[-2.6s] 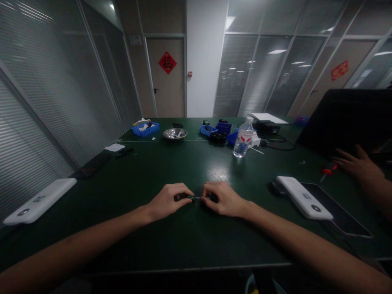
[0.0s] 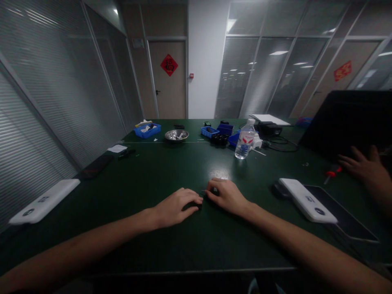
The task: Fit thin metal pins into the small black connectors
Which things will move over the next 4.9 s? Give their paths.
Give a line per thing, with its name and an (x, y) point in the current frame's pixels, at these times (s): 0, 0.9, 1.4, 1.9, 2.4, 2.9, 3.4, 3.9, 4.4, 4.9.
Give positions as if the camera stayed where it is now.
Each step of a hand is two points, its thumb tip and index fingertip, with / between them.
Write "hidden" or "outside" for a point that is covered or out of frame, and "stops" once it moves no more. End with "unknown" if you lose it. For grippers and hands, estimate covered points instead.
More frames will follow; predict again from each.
small black connector: hidden hidden hidden hidden (134, 165) (200, 209) (200, 207) (197, 200) stops
left hand: (197, 210)/(205, 205) (125, 163)/(125, 161) (126, 163)/(127, 162) (125, 163)/(126, 163) (134, 165)/(135, 165) (199, 212)/(200, 207) (201, 213)/(204, 206) (197, 207)/(202, 199) (196, 206)/(202, 200) (193, 204)/(205, 197)

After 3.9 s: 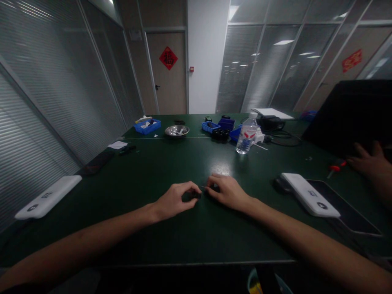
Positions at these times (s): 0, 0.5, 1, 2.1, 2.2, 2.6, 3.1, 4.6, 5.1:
left hand: (197, 203)/(202, 194) (196, 202)/(203, 195) (194, 200)/(205, 192) (196, 195)/(199, 190) (196, 194)/(199, 190) (196, 194)/(200, 189) (196, 195)/(203, 188) (198, 193)/(203, 183) (198, 193)/(202, 188)

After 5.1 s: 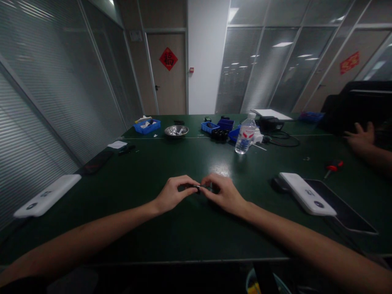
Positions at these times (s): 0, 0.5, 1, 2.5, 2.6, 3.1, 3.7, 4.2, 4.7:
small black connector: hidden hidden hidden hidden hidden hidden (155, 160) (196, 191) (195, 188)
left hand: (197, 191)/(201, 187) (197, 191)/(202, 187) (196, 190)/(198, 184) (129, 156)/(128, 156) (129, 156)/(128, 156) (128, 156)/(128, 156) (154, 162)/(155, 162) (193, 195)/(196, 195) (193, 194)/(197, 188)

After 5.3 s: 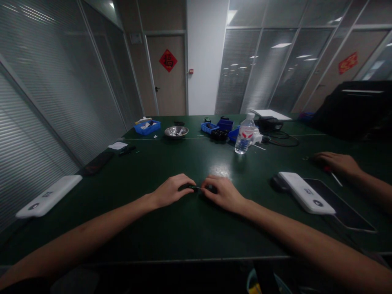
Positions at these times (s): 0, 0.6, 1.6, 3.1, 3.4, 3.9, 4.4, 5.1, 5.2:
small screwdriver with thin metal shaft: (205, 189) (204, 188) (204, 191) (205, 188) (211, 184) stops
small black connector: (195, 189) (195, 189) (198, 192) (198, 190) (198, 190) (198, 198) (199, 197) (137, 165) (128, 163)
left hand: (192, 192)/(197, 187) (190, 191)/(198, 185) (194, 195)/(201, 189) (197, 196)/(205, 188) (194, 193)/(199, 189) (197, 204)/(201, 197) (197, 200)/(204, 197) (139, 166)/(139, 164) (131, 163)/(129, 160)
right hand: (204, 191)/(202, 191) (202, 189)/(200, 191) (201, 192)/(201, 195) (207, 192)/(206, 191) (209, 186)/(210, 186) stops

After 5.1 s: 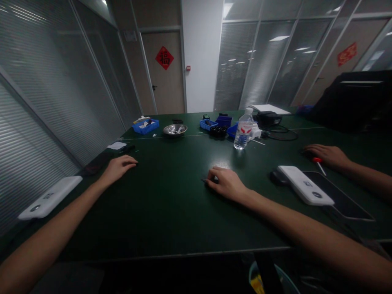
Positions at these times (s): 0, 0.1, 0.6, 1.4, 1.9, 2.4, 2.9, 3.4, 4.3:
small black connector: (137, 164) (127, 162) hidden hidden hidden hidden hidden hidden hidden
left hand: (139, 164)/(139, 163) (130, 162)/(128, 160) (120, 162)/(121, 161) (119, 162)/(122, 158) (119, 162)/(122, 160) (119, 162)/(121, 159) (119, 162)/(120, 162) (119, 162)/(120, 163) (143, 168)/(146, 166)

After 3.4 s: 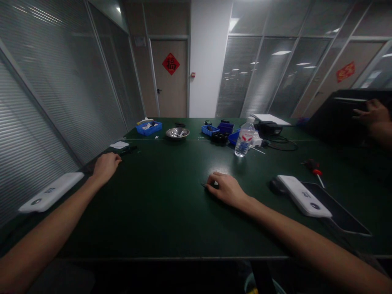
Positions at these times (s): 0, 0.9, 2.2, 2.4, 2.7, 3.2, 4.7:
small screwdriver with thin metal shaft: (209, 185) (208, 185) (205, 191) stops
small black connector: hidden (148, 166) (193, 192) (194, 193) (193, 190) (195, 192) (196, 191)
left hand: (121, 161)/(123, 162) (145, 168)/(148, 167) (190, 195)/(194, 191) (190, 197)/(195, 192) (189, 192)/(195, 188) (190, 194)/(197, 188) (192, 193)/(198, 188)
right hand: (209, 187)/(209, 186) (208, 187)/(208, 186) (205, 194)/(204, 193) (205, 194)/(204, 194) (202, 190)/(202, 193) (201, 193)/(201, 195) (203, 193)/(198, 190)

